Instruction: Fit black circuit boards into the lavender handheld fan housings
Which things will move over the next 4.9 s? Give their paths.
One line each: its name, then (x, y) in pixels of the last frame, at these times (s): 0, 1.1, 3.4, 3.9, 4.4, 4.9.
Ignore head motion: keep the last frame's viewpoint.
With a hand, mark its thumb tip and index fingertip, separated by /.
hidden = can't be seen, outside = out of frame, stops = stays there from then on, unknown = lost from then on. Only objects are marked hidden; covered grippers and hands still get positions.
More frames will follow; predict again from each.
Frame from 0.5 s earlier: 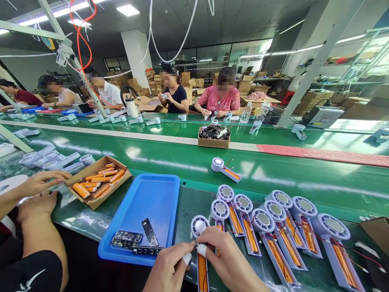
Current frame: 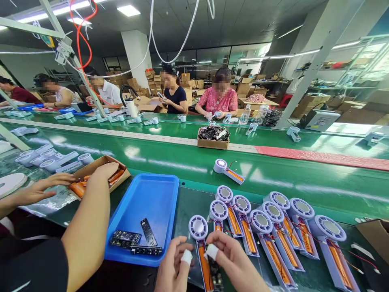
lavender fan housing: (202, 251) (194, 249) (199, 236) (196, 237) (195, 231) (199, 231)
black circuit board: (216, 273) (215, 250) (209, 247) (200, 257) (197, 237) (203, 241)
left hand: (194, 253)/(193, 243) (199, 240)/(193, 233) (202, 235)/(195, 225) (194, 233)/(192, 226) (161, 231)/(167, 234) (143, 229)/(151, 230)
right hand: (208, 247)/(207, 246) (210, 250)/(210, 234) (210, 263)/(206, 238) (209, 272)/(202, 238) (207, 257)/(202, 233) (232, 260)/(223, 242)

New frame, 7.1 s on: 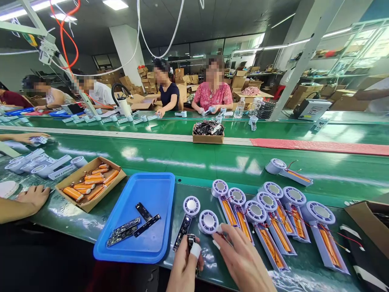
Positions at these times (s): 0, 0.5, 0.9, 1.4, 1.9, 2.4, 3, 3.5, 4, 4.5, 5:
lavender fan housing: (214, 234) (218, 252) stops
black circuit board: (191, 247) (200, 252) (191, 249) (200, 251) (201, 250) (205, 251) (205, 246) (199, 244) (197, 245) (202, 244) (202, 246)
left hand: (198, 243)/(199, 240) (208, 245)/(208, 248) (205, 242)/(206, 252) (202, 248)/(206, 266) (198, 256)/(209, 259) (202, 254)/(213, 265) (203, 249)/(213, 249) (196, 248)/(200, 237) (193, 249)/(197, 231) (203, 245)/(210, 246) (202, 247)/(200, 235)
right hand: (226, 243)/(212, 237) (216, 247)/(207, 246) (218, 250)/(205, 250) (217, 248)/(206, 249) (219, 248)/(205, 245) (217, 250)/(206, 255) (242, 259)/(226, 237) (245, 279)/(220, 254) (215, 237)/(210, 230) (210, 246)/(204, 240) (218, 245)/(209, 242)

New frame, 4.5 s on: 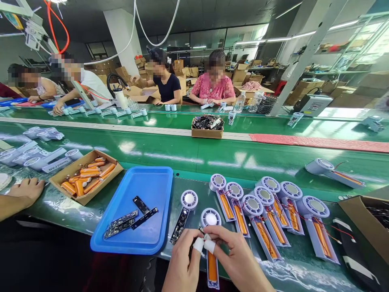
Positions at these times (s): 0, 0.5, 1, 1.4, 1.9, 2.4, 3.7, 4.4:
black circuit board: (198, 237) (199, 239) (195, 246) (197, 239) (199, 242) (194, 241) (196, 248) (195, 251)
left hand: (199, 238)/(206, 239) (198, 240)/(197, 229) (197, 246)/(204, 237) (199, 242)/(208, 241) (199, 243)/(206, 237) (191, 245)/(200, 228) (198, 246)/(204, 241) (199, 246)/(211, 245)
right hand: (207, 239)/(200, 233) (215, 237)/(206, 235) (213, 235)/(205, 236) (211, 235)/(202, 235) (211, 236)/(202, 236) (228, 256)/(215, 246) (217, 242)/(208, 241) (216, 239)/(206, 229)

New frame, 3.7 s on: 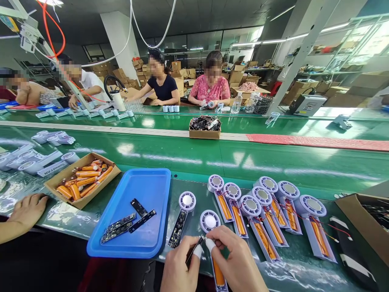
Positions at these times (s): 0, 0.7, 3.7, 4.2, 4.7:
lavender fan housing: (215, 249) (215, 249) (210, 240) (212, 240) (211, 234)
black circuit board: (194, 250) (193, 253) (221, 260) (221, 250) (222, 241)
left hand: (196, 247)/(202, 242) (197, 248)/(209, 247) (205, 232)/(213, 226) (211, 240)/(204, 226) (204, 237)/(203, 220)
right hand: (216, 243)/(207, 242) (214, 240)/(204, 230) (214, 249)/(215, 272) unknown

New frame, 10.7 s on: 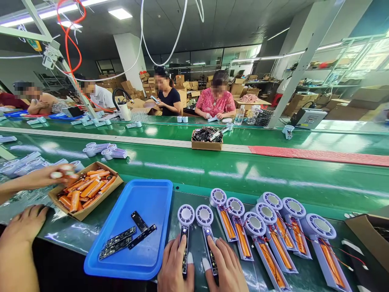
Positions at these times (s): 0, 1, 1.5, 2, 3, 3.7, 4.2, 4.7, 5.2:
lavender fan housing: (184, 234) (196, 193) (232, 174) (267, 181) stops
lavender fan housing: (208, 234) (203, 188) (244, 172) (280, 181) stops
lavender fan housing: (224, 214) (224, 214) (224, 214) (211, 236) (219, 259) stops
black circuit board: hidden (135, 243) (138, 238) (153, 238) (185, 246) (197, 242) (190, 262) (196, 269) (197, 269)
left hand: (181, 258)/(185, 236) (156, 264)/(167, 252) (135, 238)/(144, 232) (157, 239)/(155, 234) (198, 236)/(200, 247) (216, 243)/(214, 247) (191, 244)/(200, 255) (205, 264)/(210, 268) (200, 268)/(208, 269)
right hand: (215, 265)/(208, 239) (209, 202)/(209, 204) (230, 177)/(233, 172) (203, 219)/(204, 206) (234, 252)/(225, 241) (226, 255)/(209, 237) (222, 262)/(206, 256) (219, 263)/(209, 263) (218, 265)/(206, 263)

